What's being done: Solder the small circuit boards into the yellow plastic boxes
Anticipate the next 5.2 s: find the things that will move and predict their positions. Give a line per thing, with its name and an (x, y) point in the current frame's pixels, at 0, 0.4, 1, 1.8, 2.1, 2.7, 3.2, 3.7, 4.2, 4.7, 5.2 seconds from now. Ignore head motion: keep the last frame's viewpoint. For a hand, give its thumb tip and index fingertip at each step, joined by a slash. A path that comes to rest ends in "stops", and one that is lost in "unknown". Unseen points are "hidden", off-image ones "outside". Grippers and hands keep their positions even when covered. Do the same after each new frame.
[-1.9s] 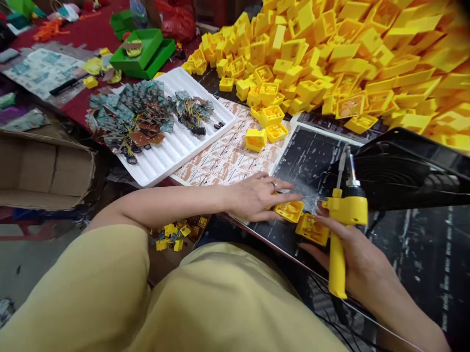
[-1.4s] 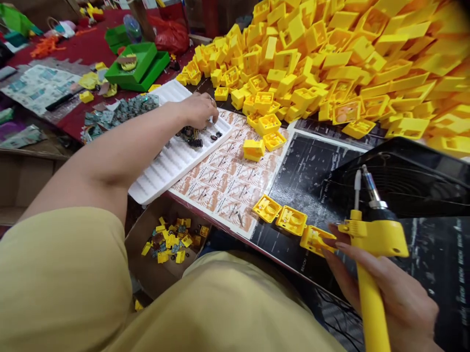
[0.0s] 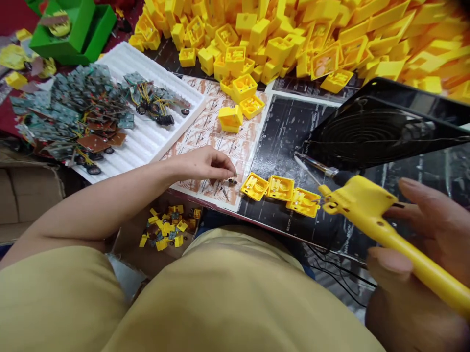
yellow soldering gun: hidden hidden (298, 214) (332, 209) (330, 209) (304, 226) (293, 224) (313, 221) (358, 213) (367, 209) (362, 199)
small wired circuit board: (226, 180) hidden hidden hidden hidden hidden hidden hidden hidden (237, 179) (227, 184)
left hand: (230, 176)/(233, 179) (239, 171)/(242, 173) (245, 174)/(244, 176) (245, 169)/(247, 170) (247, 174)/(247, 176) (241, 181)/(239, 185) (241, 181)/(238, 186) (242, 182)/(238, 186) (242, 183)/(238, 185) (245, 187)/(248, 172) (236, 197)/(249, 168)

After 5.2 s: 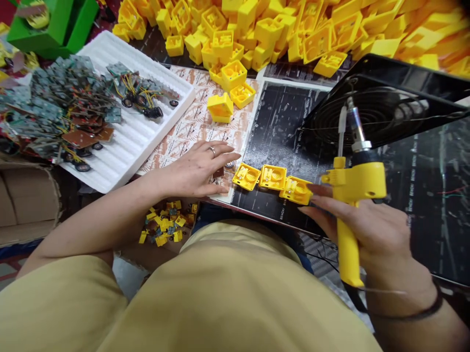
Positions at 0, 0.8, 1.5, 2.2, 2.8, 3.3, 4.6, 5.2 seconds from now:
yellow soldering gun: (352, 183) (320, 170) (297, 160) (291, 161) (347, 186) hidden (332, 208) (310, 217)
yellow plastic box: (272, 178) (267, 178) (262, 178) (257, 182) stops
yellow plastic box: (296, 191) (287, 189) (279, 188) (276, 192) (287, 190) stops
small wired circuit board: hidden hidden (207, 154) (221, 171) (219, 169) (233, 170) (231, 163) hidden
left hand: (228, 188)/(240, 159) (170, 129)/(180, 115) (210, 152)/(215, 149) (233, 171)/(229, 168) (233, 170)/(232, 172) (246, 172)/(243, 175) (245, 170)/(242, 170) (241, 180)/(240, 183)

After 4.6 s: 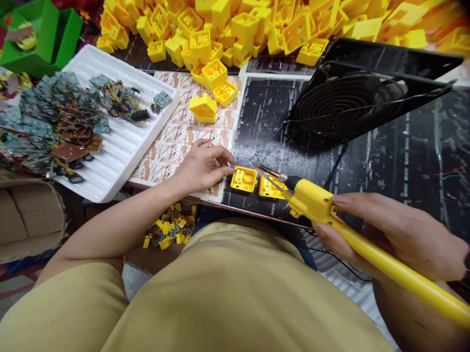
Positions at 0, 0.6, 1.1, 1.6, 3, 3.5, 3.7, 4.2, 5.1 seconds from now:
yellow soldering gun: (311, 201) (292, 212) (312, 208) (360, 173) (297, 166) (297, 167) (297, 165) (270, 151) (274, 159)
yellow plastic box: (272, 187) (272, 187) (272, 187) (272, 187) (268, 187) (267, 187) (268, 187) (257, 187) hidden
yellow plastic box: (203, 105) (203, 105) (203, 105) (203, 105) (202, 105) (232, 168) (238, 167) (236, 176) (253, 183)
yellow plastic box: (204, 116) (204, 116) (204, 116) (204, 116) (204, 116) (204, 116) (204, 116) (207, 112) (225, 181)
left hand: (231, 170)/(229, 170) (229, 180)/(228, 182) (230, 181)/(229, 184) (228, 180)/(228, 183) (203, 106)/(208, 93) (239, 177)/(247, 153) (244, 182)/(245, 162) (212, 128)/(224, 107) (217, 187)/(241, 178)
right hand: (314, 222)/(320, 201) (297, 230)/(309, 230) (316, 233)/(326, 230) (310, 214)/(312, 187) (267, 197)/(267, 185) (269, 197)/(267, 184) (268, 198)/(269, 184) (249, 196)/(243, 177) (252, 190)/(249, 175)

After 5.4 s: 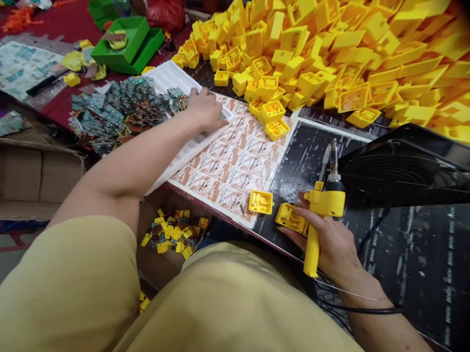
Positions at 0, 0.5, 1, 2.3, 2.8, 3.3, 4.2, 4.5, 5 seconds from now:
yellow soldering gun: (324, 202) (319, 191) (295, 190) hidden (314, 258) (317, 255) (325, 249) (315, 247) (334, 245)
yellow plastic box: (291, 218) (289, 214) (280, 216) (292, 215) stops
small wired circuit board: hidden (225, 83) (227, 175) hidden (229, 214) (230, 214) hidden hidden hidden
left hand: (226, 126)/(225, 119) (231, 83)/(235, 73) (226, 177)/(231, 169) (250, 207)/(248, 209) (245, 208)/(245, 210) (247, 208)/(247, 209) (250, 199)/(252, 200) stops
right hand: (286, 223)/(294, 210) (274, 224)/(287, 205) (264, 221)/(268, 204) unknown

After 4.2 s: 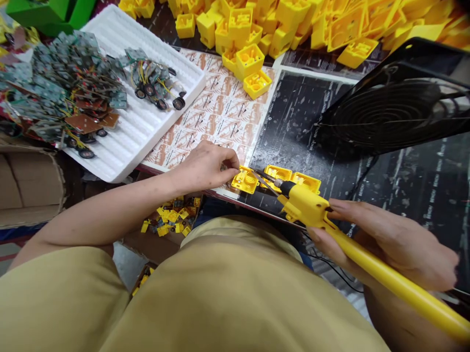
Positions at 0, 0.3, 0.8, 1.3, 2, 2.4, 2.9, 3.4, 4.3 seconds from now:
yellow soldering gun: (305, 206) (297, 206) (317, 201) (321, 181) (325, 158) (365, 109) (371, 90) (381, 91) (365, 123)
brown-backed wired circuit board: hidden hidden hidden hidden (205, 62) (261, 140) (294, 131) (295, 131) (278, 138)
small green circuit board: hidden hidden hidden hidden hidden hidden (213, 131) (189, 119) (189, 119)
left hand: (233, 170)/(236, 171) (232, 171)/(235, 172) (234, 170)/(236, 173) (223, 151)/(228, 151) (217, 16)/(224, 22) (272, 102)/(288, 115) (241, 125)/(242, 122) (274, 130)/(280, 134) (297, 104)/(286, 121)
right hand: (315, 227)/(323, 204) (304, 224)/(309, 229) (329, 221)/(337, 224) unknown

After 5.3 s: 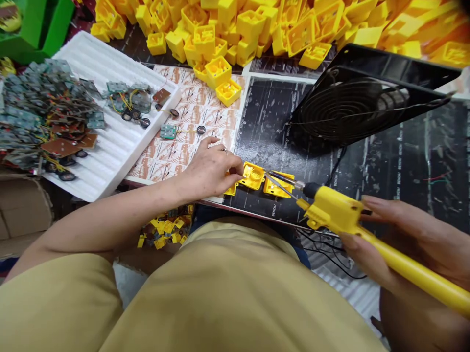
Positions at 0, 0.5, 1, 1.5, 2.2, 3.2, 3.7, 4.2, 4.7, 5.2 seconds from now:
yellow soldering gun: (334, 210) (302, 214) (291, 213) (300, 206) (313, 196) (324, 195) (320, 202) (296, 199) (326, 197) (359, 187)
brown-backed wired circuit board: hidden hidden hidden hidden (217, 170) (225, 164) hidden hidden hidden hidden
left hand: (237, 175)/(237, 178) (238, 173)/(236, 175) (238, 173)/(236, 175) (239, 173)/(236, 176) (196, 158)/(196, 162) (230, 166)/(236, 165) (239, 167)/(239, 170) (240, 166)/(240, 169) (240, 166)/(239, 169) (238, 187)/(245, 163)
right hand: (333, 231)/(372, 193) (306, 236)/(316, 225) (294, 233)/(306, 236) unknown

